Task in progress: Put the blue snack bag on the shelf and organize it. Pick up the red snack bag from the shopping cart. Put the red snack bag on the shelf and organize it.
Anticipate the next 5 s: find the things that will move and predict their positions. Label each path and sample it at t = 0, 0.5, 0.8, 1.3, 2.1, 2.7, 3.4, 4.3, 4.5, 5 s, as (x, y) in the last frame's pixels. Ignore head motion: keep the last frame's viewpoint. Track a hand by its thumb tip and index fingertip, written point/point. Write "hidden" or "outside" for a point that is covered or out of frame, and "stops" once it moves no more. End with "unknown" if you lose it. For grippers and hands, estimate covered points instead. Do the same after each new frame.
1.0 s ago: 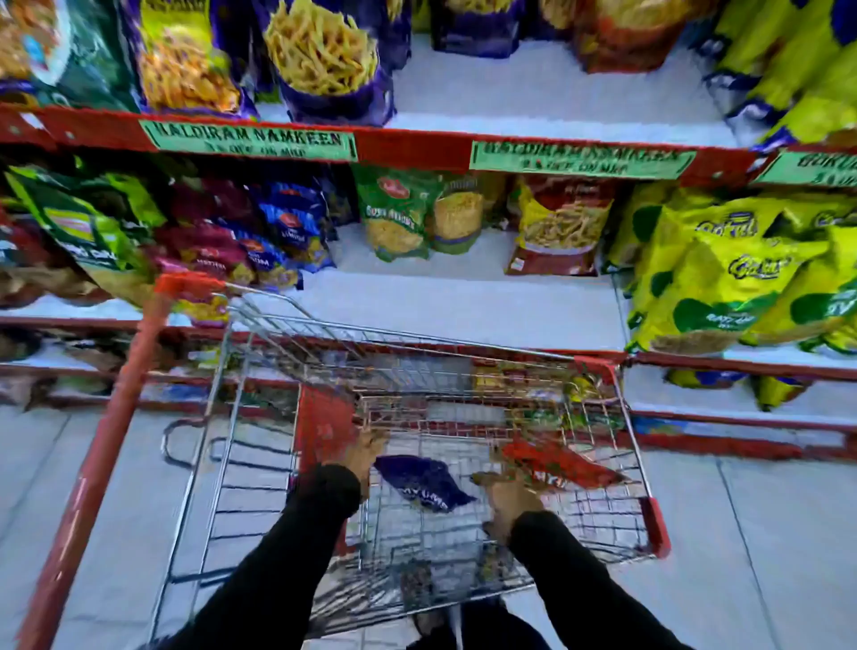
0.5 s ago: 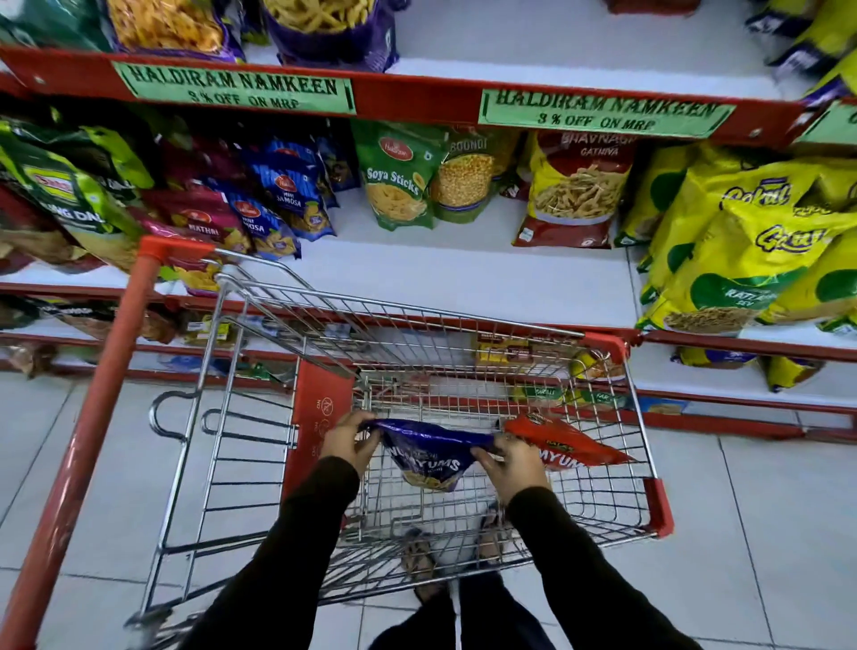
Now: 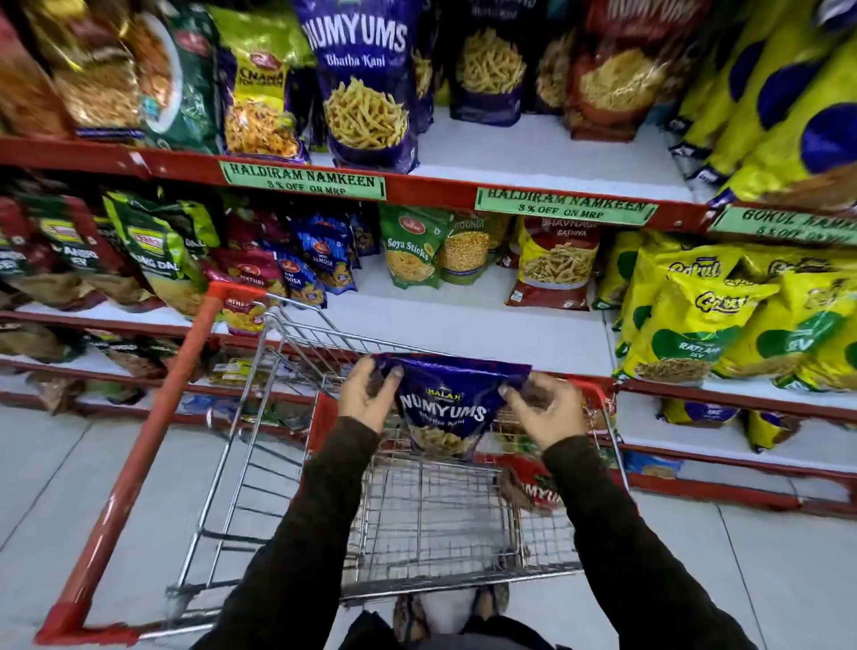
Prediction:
blue Numyums snack bag: (446, 405) (515, 205) (550, 83) (525, 41) (497, 65) (483, 80) stops
red Numyums snack bag: (536, 485) (536, 485) (536, 485) (536, 485) (536, 485) (536, 485) (536, 485) (577, 426) (608, 375) (707, 146)
left hand: (401, 370)/(386, 371) (448, 125)/(437, 128) outside outside (443, 78)/(445, 112) (449, 119)/(445, 106) (483, 450)/(481, 444) (523, 395)/(528, 389) (553, 331)/(550, 329) (643, 72)/(651, 78)
right hand: (503, 391)/(503, 386) (610, 142)/(620, 142) outside outside (569, 76)/(534, 99) (567, 133)/(559, 129) (603, 473)/(599, 458) (630, 418)/(635, 411) (670, 360)/(689, 355) (819, 82)/(823, 93)

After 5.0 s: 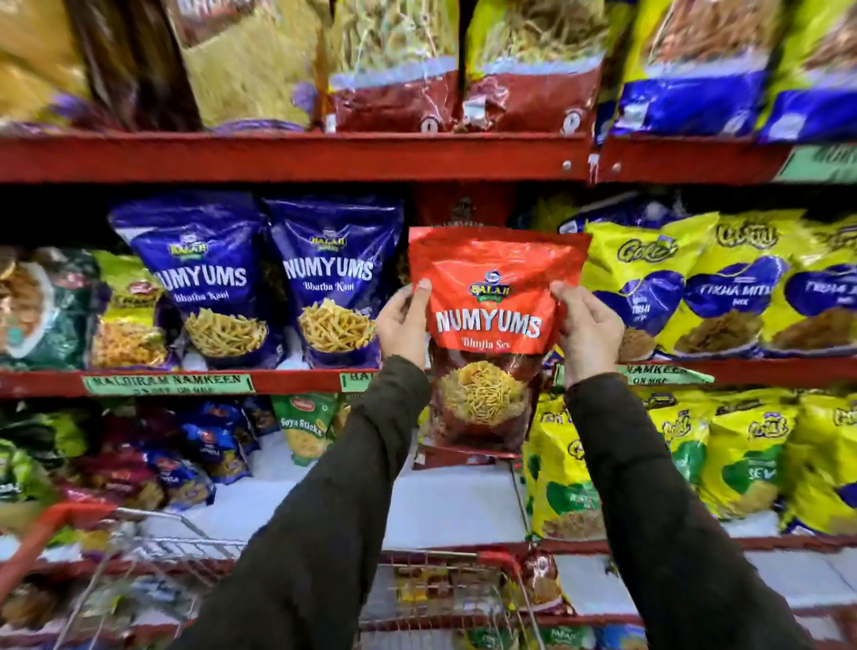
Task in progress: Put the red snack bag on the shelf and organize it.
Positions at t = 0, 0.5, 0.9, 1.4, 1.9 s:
red Numyums snack bag: (487, 338) (476, 267) (467, 259) (470, 269) (471, 276)
left hand: (429, 287)/(433, 292) (430, 211)/(431, 215) (415, 237)/(407, 242) (424, 280)/(431, 291) (427, 305)/(425, 303)
right hand: (549, 289)/(550, 297) (525, 207)/(523, 211) (507, 229)/(505, 240) (520, 286)/(495, 300) (527, 298)/(509, 314)

